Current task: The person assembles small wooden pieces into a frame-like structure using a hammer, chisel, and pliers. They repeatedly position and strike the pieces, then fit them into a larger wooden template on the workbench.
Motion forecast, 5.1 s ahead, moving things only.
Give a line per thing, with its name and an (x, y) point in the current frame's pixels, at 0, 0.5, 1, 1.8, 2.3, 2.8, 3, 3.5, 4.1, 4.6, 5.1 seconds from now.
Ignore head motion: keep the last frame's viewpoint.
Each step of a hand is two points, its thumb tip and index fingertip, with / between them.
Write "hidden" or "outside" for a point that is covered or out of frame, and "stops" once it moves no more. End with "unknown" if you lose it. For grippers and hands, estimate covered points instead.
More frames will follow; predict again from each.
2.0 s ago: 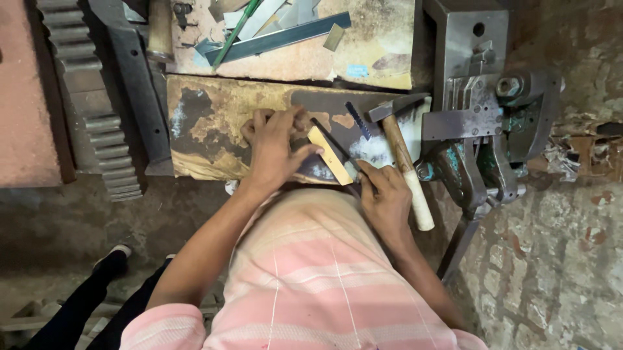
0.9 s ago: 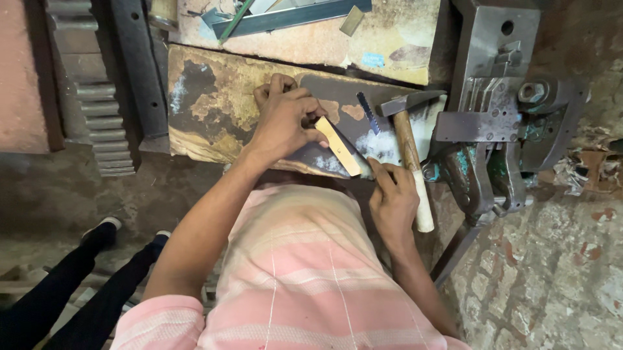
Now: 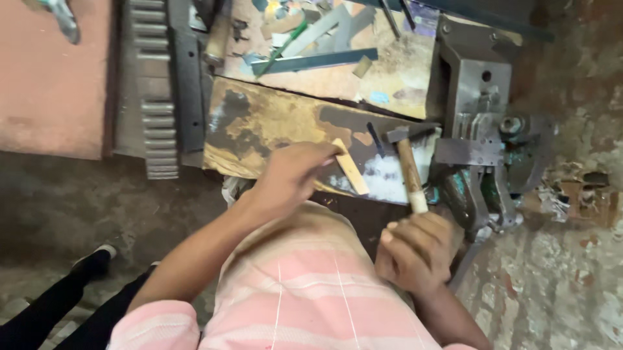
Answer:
hammer with wooden handle: (411, 175) (408, 176) (245, 250) (247, 249) (251, 252) (246, 239) (257, 263) (252, 255) (412, 189) (414, 169) (414, 169)
small pale wooden block: (350, 167) (350, 167) (350, 167) (350, 167) (350, 167) (350, 167) (350, 167) (350, 167) (350, 167) (350, 167) (349, 152)
long dark metal strip: (246, 130) (65, 72) (171, 91) (174, 106) (172, 101) (179, 101) (178, 103) (176, 93) (260, 264) (353, 180) (371, 175)
left hand: (314, 166)/(331, 149) (131, 142)/(101, 92) (185, 153)/(166, 104) (185, 149)/(173, 105) (183, 150)/(168, 111) (183, 156)/(174, 120) (180, 159)/(170, 124) (177, 164)/(169, 134) (212, 216)/(229, 208) (330, 164)/(342, 148) (344, 149)/(343, 122)
right hand: (387, 208)/(388, 203) (395, 178)/(400, 186) (200, 267)/(221, 252) (182, 267)/(206, 262) (178, 272)/(196, 270) (180, 261)/(200, 264) (172, 265)/(193, 260) (181, 262)/(201, 256) (384, 194)/(404, 193) (362, 192)/(361, 177) (375, 177)/(373, 160)

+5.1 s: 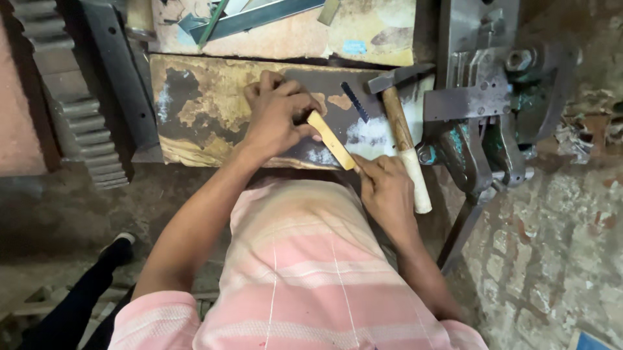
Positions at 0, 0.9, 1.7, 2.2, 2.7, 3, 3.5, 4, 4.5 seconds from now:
hammer with wooden handle: (403, 136) (403, 136) (403, 136) (403, 136) (425, 139) (421, 121) (228, 185) (183, 174) (185, 186)
small pale wooden block: (331, 140) (337, 141) (324, 192) (192, 294) outside outside outside outside outside
long dark metal strip: (354, 167) (361, 172) (332, 240) (223, 321) outside outside outside outside outside
left hand: (322, 141)/(318, 111) (326, 142)/(324, 112) (300, 203)/(296, 175) (128, 337)/(177, 280) outside outside outside outside outside
right hand: (359, 169)/(355, 151) (343, 169)/(355, 148) (343, 209)/(318, 190) (241, 258)/(208, 240) (351, 163)/(376, 145) (357, 166)/(372, 169) (19, 338)/(15, 330) outside (8, 329)/outside

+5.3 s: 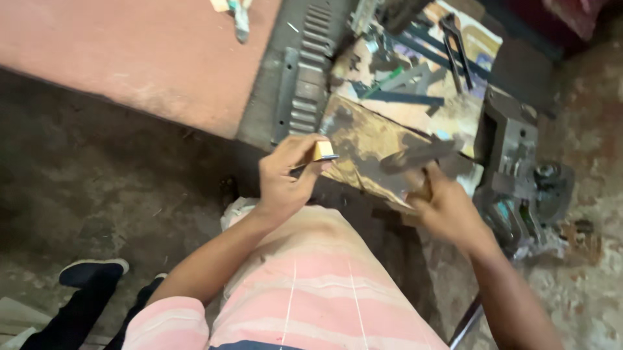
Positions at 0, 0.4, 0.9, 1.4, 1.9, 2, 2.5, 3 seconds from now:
hammer with wooden handle: (421, 177) (468, 173) (480, 161) stops
small pale wooden block: (322, 150) (426, 147) (407, 167) (429, 188) (423, 187) (425, 187) stops
long dark metal strip: (327, 158) (424, 183) (421, 188) (435, 195) (442, 209) (441, 210) (441, 201) (441, 212)
left hand: (326, 161)/(326, 140) (434, 158)/(425, 138) (412, 147)/(403, 141) (431, 184)/(414, 152) (414, 187)/(416, 165) stops
right hand: (411, 196)/(423, 172) (453, 175)/(461, 164) (426, 213)/(430, 190) (442, 209)/(440, 196) (437, 215)/(445, 199) (431, 210)/(440, 195) (438, 210)/(445, 197) (443, 216)/(444, 204)

